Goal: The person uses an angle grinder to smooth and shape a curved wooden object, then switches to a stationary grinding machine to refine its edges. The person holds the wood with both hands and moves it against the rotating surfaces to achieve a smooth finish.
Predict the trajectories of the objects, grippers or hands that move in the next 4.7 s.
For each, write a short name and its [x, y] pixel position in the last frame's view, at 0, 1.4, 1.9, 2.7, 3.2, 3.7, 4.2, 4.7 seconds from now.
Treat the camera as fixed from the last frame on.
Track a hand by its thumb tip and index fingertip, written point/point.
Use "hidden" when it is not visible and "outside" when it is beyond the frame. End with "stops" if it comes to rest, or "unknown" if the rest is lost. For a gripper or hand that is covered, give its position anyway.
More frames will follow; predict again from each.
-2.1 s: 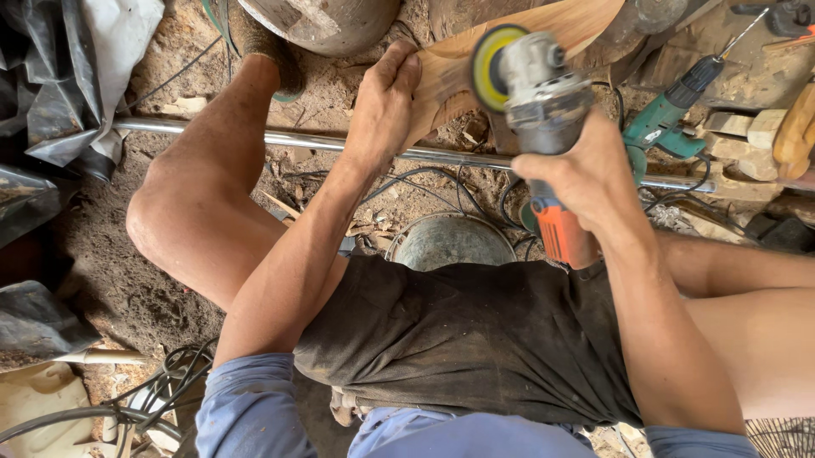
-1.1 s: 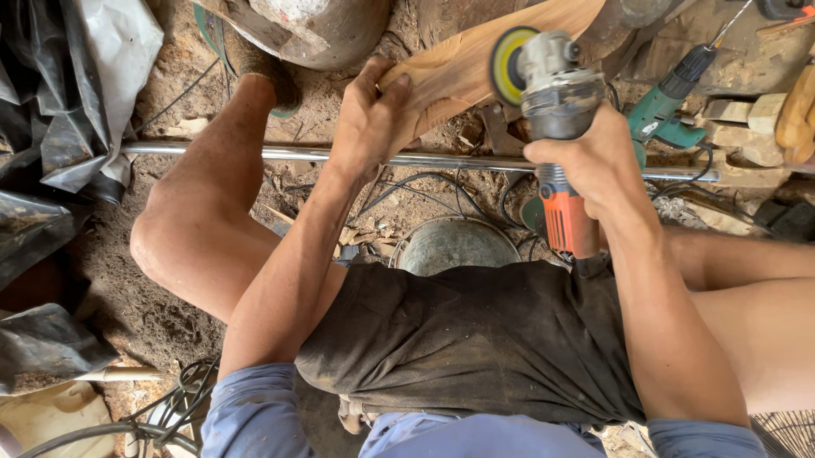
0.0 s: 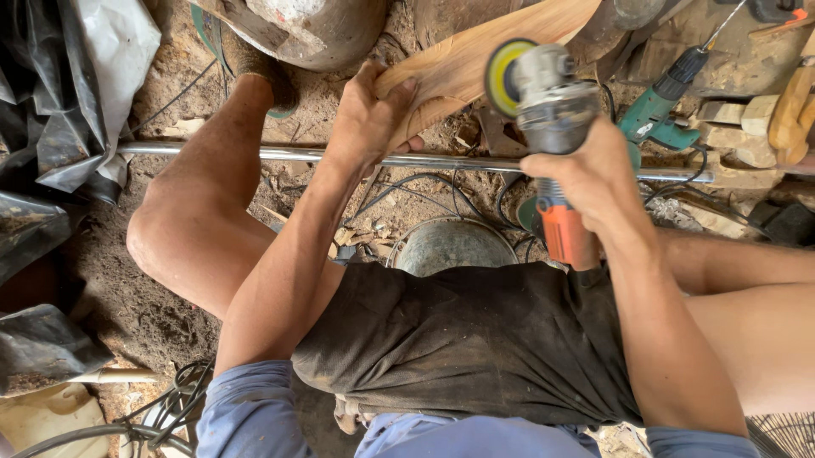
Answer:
orange and grey angle grinder: [558, 146] [547, 149] [537, 155] [575, 136] [579, 131] [542, 146] [563, 137] [633, 108]
left hand: [413, 85]/[403, 76] [416, 75]/[392, 51] [417, 81]/[391, 51] [414, 91]/[397, 70] [417, 93]/[393, 66] [417, 96]/[392, 71] [412, 101]/[383, 64] [391, 99]/[385, 76]
right hand: [526, 169]/[542, 125] [519, 172]/[535, 130] [513, 178]/[526, 137] [536, 157]/[556, 114] [545, 144]/[562, 109] [520, 169]/[545, 127] [538, 165]/[563, 120] [598, 120]/[622, 86]

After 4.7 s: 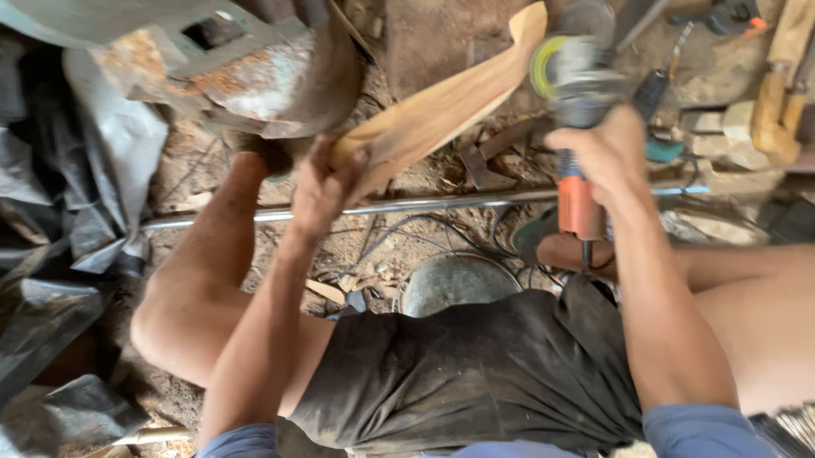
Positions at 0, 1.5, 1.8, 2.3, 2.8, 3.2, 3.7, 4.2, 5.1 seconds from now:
orange and grey angle grinder: [581, 127] [490, 169] [472, 176] [510, 149] [508, 156] [522, 148] [506, 167] [601, 87] [584, 89]
curved wooden piece: [439, 112] [412, 108] [422, 92] [424, 117] [417, 118] [415, 114] [410, 116] [408, 108] [396, 113]
left hand: [357, 154]/[352, 134] [371, 161]/[341, 139] [372, 159]/[337, 132] [367, 174]/[342, 148] [363, 166]/[354, 143] [346, 165]/[332, 141] [339, 167]/[331, 143] [325, 160]/[322, 151] [317, 135]/[294, 135]
right hand: [551, 142]/[568, 109] [469, 194]/[474, 155] [453, 202]/[468, 153] [489, 171]/[502, 138] [493, 185]/[503, 142] [507, 172]/[520, 138] [496, 191]/[519, 146] [566, 110]/[580, 83] [560, 113]/[580, 61]

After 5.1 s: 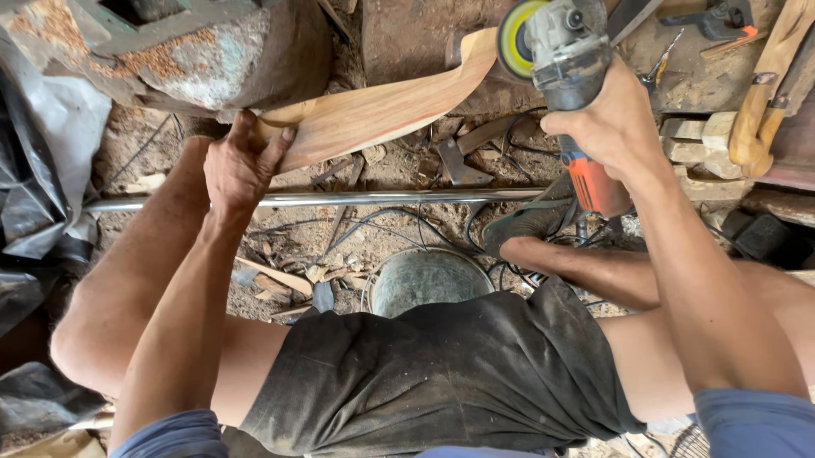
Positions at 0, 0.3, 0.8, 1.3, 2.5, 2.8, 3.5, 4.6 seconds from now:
orange and grey angle grinder: [574, 99] [551, 111] [550, 117] [561, 92] [529, 137] [494, 167] [630, 101] [766, 135]
curved wooden piece: [379, 112] [376, 117] [377, 112] [379, 116] [376, 116] [376, 114] [417, 68] [429, 50]
left hand: [294, 132]/[270, 130] [295, 134]/[270, 135] [297, 131]/[278, 131] [297, 134]/[275, 130] [295, 135]/[269, 128] [297, 134]/[270, 128] [405, 129]/[381, 132] [683, 239]/[656, 166]
right hand: [549, 123]/[571, 70] [530, 141]/[556, 88] [528, 142]/[562, 87] [539, 117]/[558, 68] [512, 165]/[540, 111] [488, 196]/[508, 141] [627, 83]/[610, 82] [791, 153]/[745, 106]

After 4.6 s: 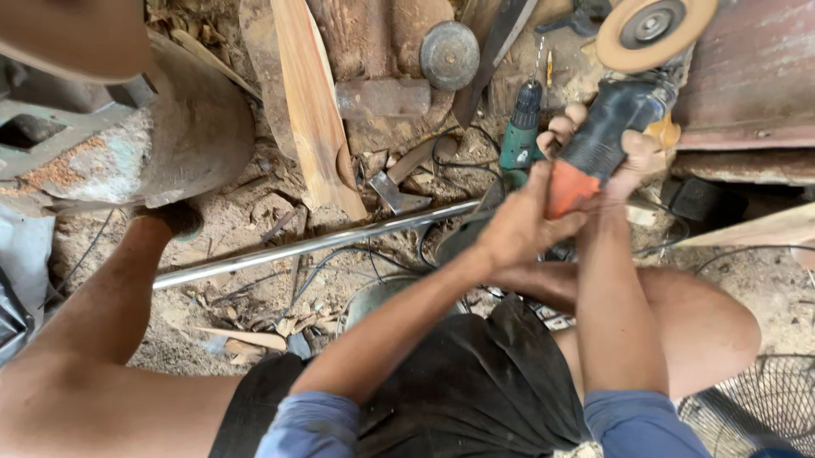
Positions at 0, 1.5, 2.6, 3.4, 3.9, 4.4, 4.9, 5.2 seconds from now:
orange and grey angle grinder: [614, 121] [549, 97] [522, 77] stops
curved wooden piece: [313, 102] [280, 122] [276, 91] [301, 136] [286, 114] [282, 134] [265, 128] [264, 128]
left hand: [580, 221]/[546, 160] [353, 213]/[300, 178] [360, 247]/[282, 184] [357, 246]/[369, 194] [360, 213]/[287, 168] [343, 214]/[288, 169] [349, 215]/[282, 172] [342, 215]/[290, 164]
right hand: [634, 133]/[594, 99] [543, 116]/[568, 86] [256, 136]/[258, 87] [237, 61]/outside [231, 65]/outside [205, 84]/[175, 24] [203, 90]/[169, 31] [198, 81]/[161, 23]

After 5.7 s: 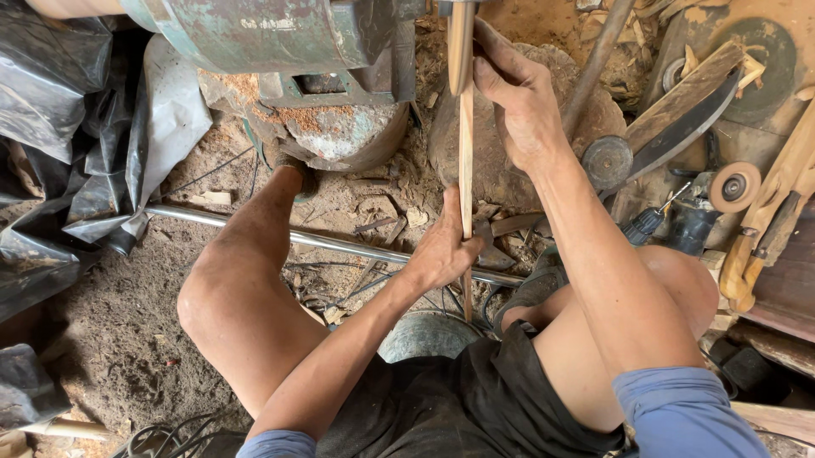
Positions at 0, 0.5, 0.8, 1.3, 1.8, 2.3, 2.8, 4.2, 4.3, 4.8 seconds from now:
curved wooden piece: [466, 146] [465, 142] [464, 154] [462, 168] [466, 153] [463, 162] [462, 179] [465, 167] [466, 172] [507, 188]
left hand: [477, 241]/[455, 181] [480, 233]/[456, 178] [475, 249]/[448, 179] [473, 250]/[452, 201] [472, 208]/[456, 170] [471, 233]/[453, 186] [473, 263]/[456, 212] [474, 230]/[456, 187] [474, 240]/[464, 200] [507, 272]/[470, 215]
right hand: [475, 74]/[473, 29] [477, 57]/[476, 18] [474, 79]/[471, 41] [471, 102]/[465, 68] [478, 54]/[472, 20] [473, 81]/[468, 47] [471, 121]/[466, 84] [475, 77]/[466, 47] [474, 89]/[466, 58] [535, 122]/[535, 72]

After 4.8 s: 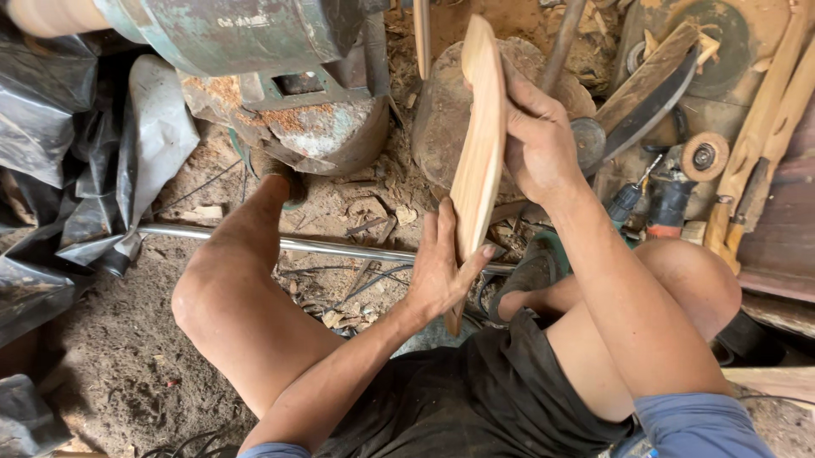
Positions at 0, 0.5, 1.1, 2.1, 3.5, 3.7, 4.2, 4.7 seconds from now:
curved wooden piece: [479, 165] [472, 171] [447, 142] [445, 169] [445, 166] [445, 174] [474, 161] [444, 169]
left hand: [488, 246]/[449, 198] [483, 227]/[456, 175] [454, 155]/[434, 138] [457, 208]/[430, 175] [457, 210]/[432, 179] [459, 227]/[442, 190] [483, 243]/[441, 187] [456, 196]/[432, 164]
right hand: [496, 98]/[492, 53] [493, 96]/[486, 48] [444, 47]/[437, 12] [446, 96]/[433, 64] [447, 98]/[434, 63] [445, 114]/[432, 78] [505, 121]/[501, 76] [446, 99]/[435, 60]

